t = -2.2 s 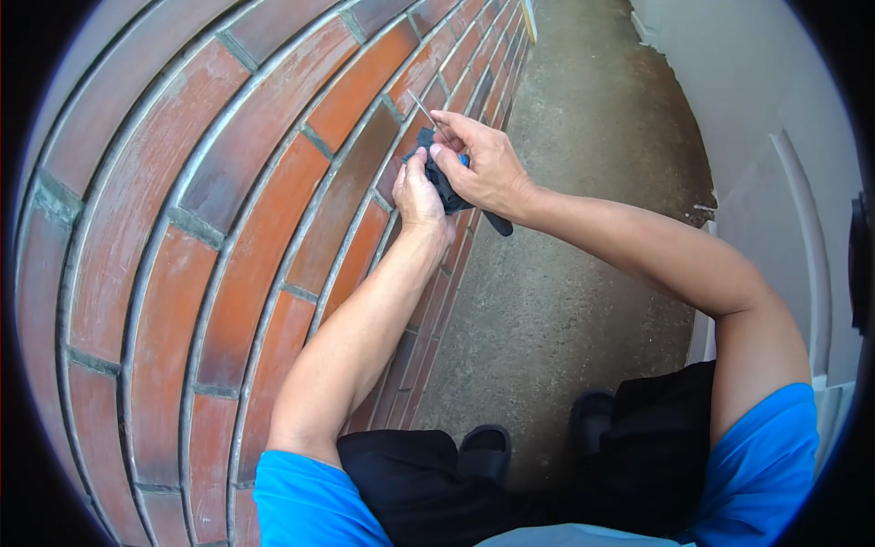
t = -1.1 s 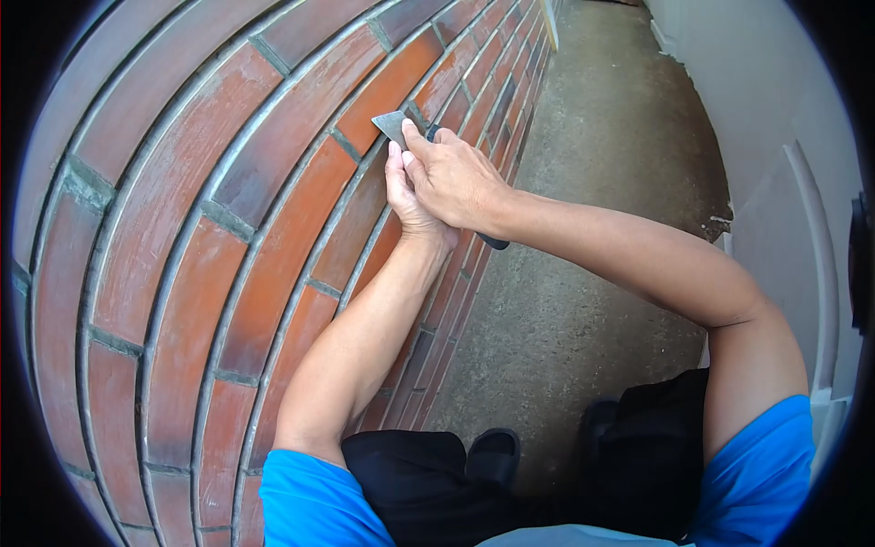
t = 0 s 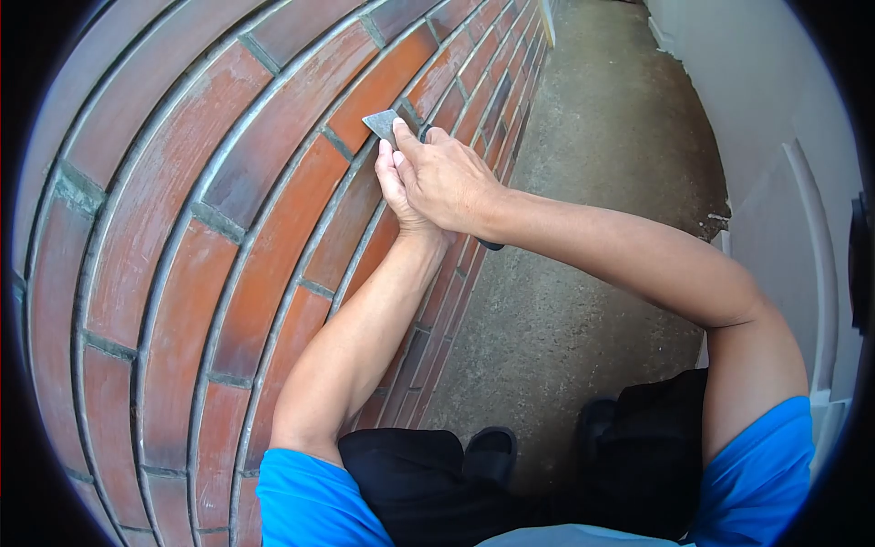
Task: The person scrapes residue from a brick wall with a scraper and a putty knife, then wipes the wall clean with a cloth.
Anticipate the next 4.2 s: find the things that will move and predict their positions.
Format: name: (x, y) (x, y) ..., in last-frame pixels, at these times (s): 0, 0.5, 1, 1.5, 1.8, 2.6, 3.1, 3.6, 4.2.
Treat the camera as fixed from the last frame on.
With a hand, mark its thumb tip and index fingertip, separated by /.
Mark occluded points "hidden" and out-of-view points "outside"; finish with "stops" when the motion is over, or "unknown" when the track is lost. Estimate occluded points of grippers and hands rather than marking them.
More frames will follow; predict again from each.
metal putty knife with blue-black handle: (388, 129) (391, 113) (389, 109) (389, 97) (369, 120) (389, 103) (444, 113) (399, 74) (408, 69)
dark grey cloth: (424, 133) hidden hidden hidden hidden hidden (418, 140) (371, 99) (391, 84)
left hand: (377, 142)/(424, 124) (371, 134)/(420, 114) (372, 128)/(422, 107) (376, 135)/(426, 111) (378, 145)/(429, 126) (397, 150)/(440, 140) (369, 140)/(400, 109) (430, 184)/(482, 191) (539, 304)/(535, 300)
right hand: (400, 155)/(407, 121) (400, 137)/(407, 111) (397, 127)/(407, 105) (393, 123)/(404, 100) (377, 150)/(390, 116) (389, 128)/(410, 97) (411, 114)/(432, 74) (364, 76)/(382, 34) (384, 61)/(410, 28)

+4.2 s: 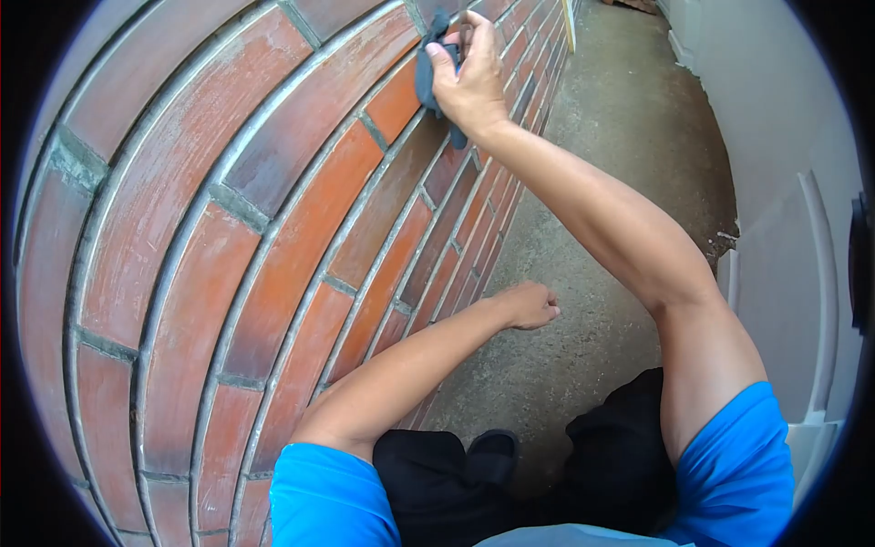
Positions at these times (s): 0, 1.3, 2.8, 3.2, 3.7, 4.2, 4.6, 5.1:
metal putty knife with blue-black handle: (451, 62) (280, 178) (184, 312) (183, 295) (119, 463) (433, 13) outside (301, 258)
dark grey cloth: (432, 75) (242, 183) (187, 203) (168, 202) (98, 379) (406, 67) (377, 131) (312, 337)
left hand: (555, 311)/(550, 306) (539, 313)/(536, 301) (538, 296)/(536, 285) (531, 293)/(534, 283) (531, 299)/(530, 290) (542, 274)/(538, 259) (478, 226)/(447, 144) (267, 321)/(269, 267)
right hand: (427, 50)/(457, 19) (258, 217)/(242, 132) (202, 284)/(128, 254) (193, 255)/(124, 248) (112, 449)/(77, 445) (422, 11)/outside (360, 27)/outside (257, 288)/(263, 251)

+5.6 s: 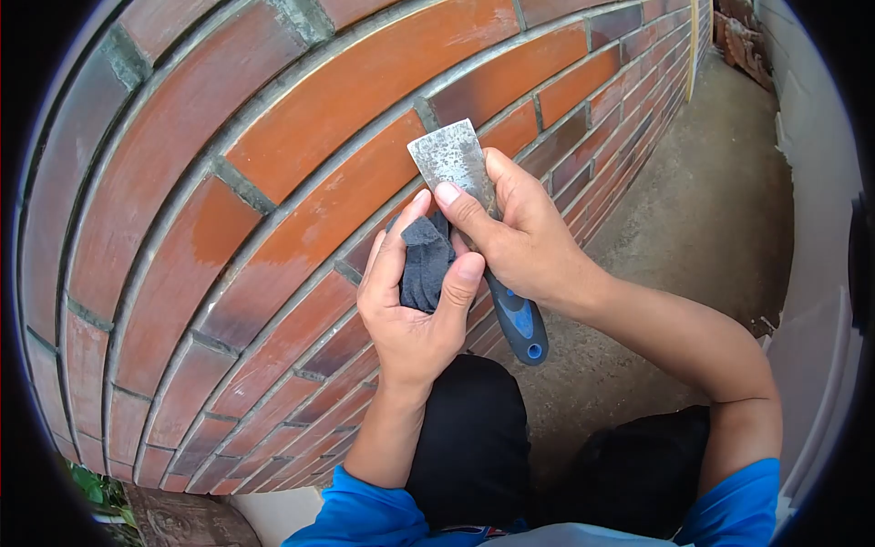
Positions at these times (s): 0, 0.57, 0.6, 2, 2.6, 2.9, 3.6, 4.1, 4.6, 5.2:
metal putty knife with blue-black handle: (481, 226) (458, 217) (459, 219) (537, 178) (537, 178) (533, 182) (342, 228) (343, 234) (352, 244) (406, 187)
dark grey cloth: (427, 263) (423, 271) (424, 272) (416, 214) (439, 161) (403, 203) (360, 308) (336, 328) (348, 334) (261, 188)
left hand: (474, 254)/(424, 196) (468, 279)/(408, 196) (466, 279)/(408, 196) (409, 219)/(400, 166) (412, 190)/(421, 123) (388, 224)/(389, 160) (375, 296)/(282, 224) (355, 304)/(284, 211) (370, 313)/(303, 225) (270, 220)/(270, 161)
right hand: (439, 191)/(446, 199) (422, 188)/(430, 195) (422, 188)/(430, 195) (518, 110)/(511, 115) (520, 121)/(507, 117) (518, 127)/(502, 118) (316, 235)/(333, 153) (301, 223)/(325, 197) (312, 232)/(336, 209) (364, 144)/(378, 128)

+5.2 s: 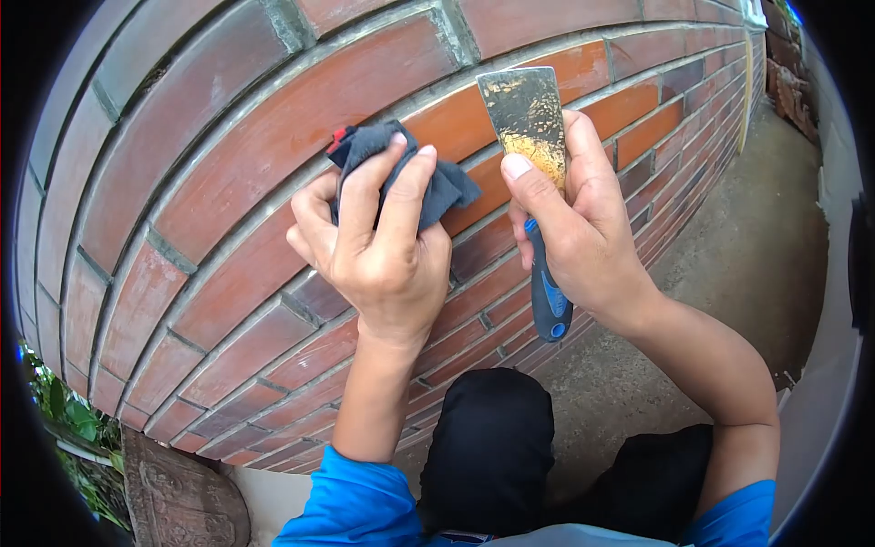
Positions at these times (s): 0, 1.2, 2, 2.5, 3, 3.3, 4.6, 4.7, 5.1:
metal putty knife with blue-black handle: (539, 198) (464, 223) (445, 221) (443, 220) (443, 220) (443, 221) (411, 176) (412, 172) (539, 140)
dark grey cloth: (403, 175) (444, 301) (439, 304) (440, 311) (440, 311) (441, 312) (505, 339) (503, 338) (336, 272)
left hand: (401, 204)/(422, 154) (443, 310)/(398, 223) (440, 295)/(406, 219) (446, 297)/(403, 221) (448, 294)/(402, 221) (451, 291)/(403, 221) (509, 334)/(495, 280) (511, 333)/(494, 282) (360, 257)/(322, 230)
right hand: (516, 159)/(520, 149) (426, 207)/(443, 195) (409, 210)/(420, 201) (408, 213)/(424, 206) (406, 209)/(421, 206) (408, 209)/(419, 205) (435, 174)/(452, 171) (436, 174)/(455, 173) (507, 144)/(544, 154)

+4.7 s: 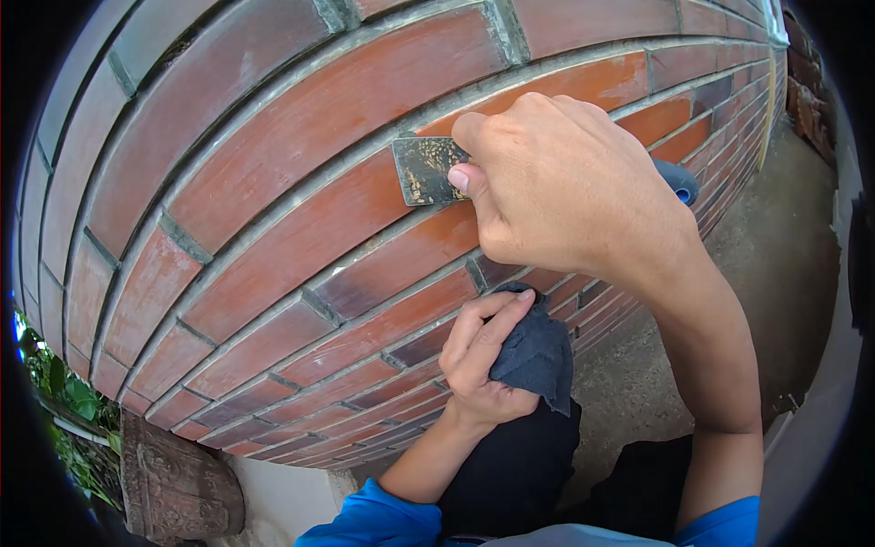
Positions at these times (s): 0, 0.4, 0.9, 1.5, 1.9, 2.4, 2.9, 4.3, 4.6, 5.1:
metal putty knife with blue-black handle: (454, 171) (590, 149) (596, 163) (605, 173) (595, 176) (617, 148) (620, 141) (724, 126) (752, 141) (763, 169)
dark grey cloth: (533, 349) (369, 273) (419, 172) (449, 233) (451, 220) (449, 189) (335, 239) (142, 308) (552, 45) (593, 72)
left hand: (540, 343)/(529, 290) (394, 258)/(358, 227) (411, 189)/(413, 131) (439, 244)/(449, 199) (435, 244)/(443, 188) (430, 218)/(441, 167) (345, 253)/(337, 199) (162, 316)/(114, 263) (569, 112)/(616, 54) (580, 126)/(636, 69)
right hand: (480, 176)/(498, 175) (560, 151)/(593, 165) (581, 167)/(604, 180) (590, 177)/(607, 184) (583, 183)/(597, 181) (593, 137)/(609, 152) (597, 125)/(612, 135) (713, 97)/(713, 116) (755, 95)/(745, 103) (776, 111)/(764, 119)

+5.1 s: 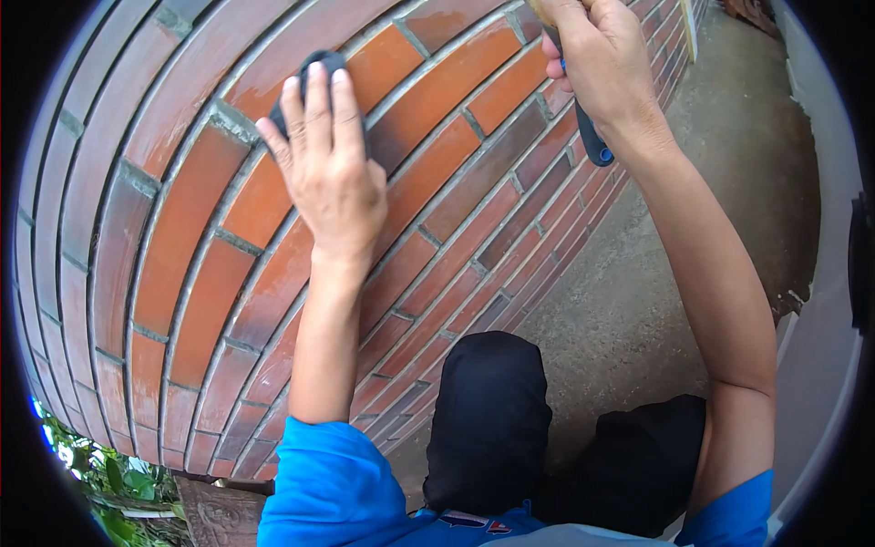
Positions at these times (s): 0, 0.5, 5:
metal putty knife with blue-black handle: (566, 66) (610, 61) hidden
left hand: (344, 140)/(355, 64) (561, 39)/(560, 11) unknown
right hand: outside/(540, 5) outside unknown

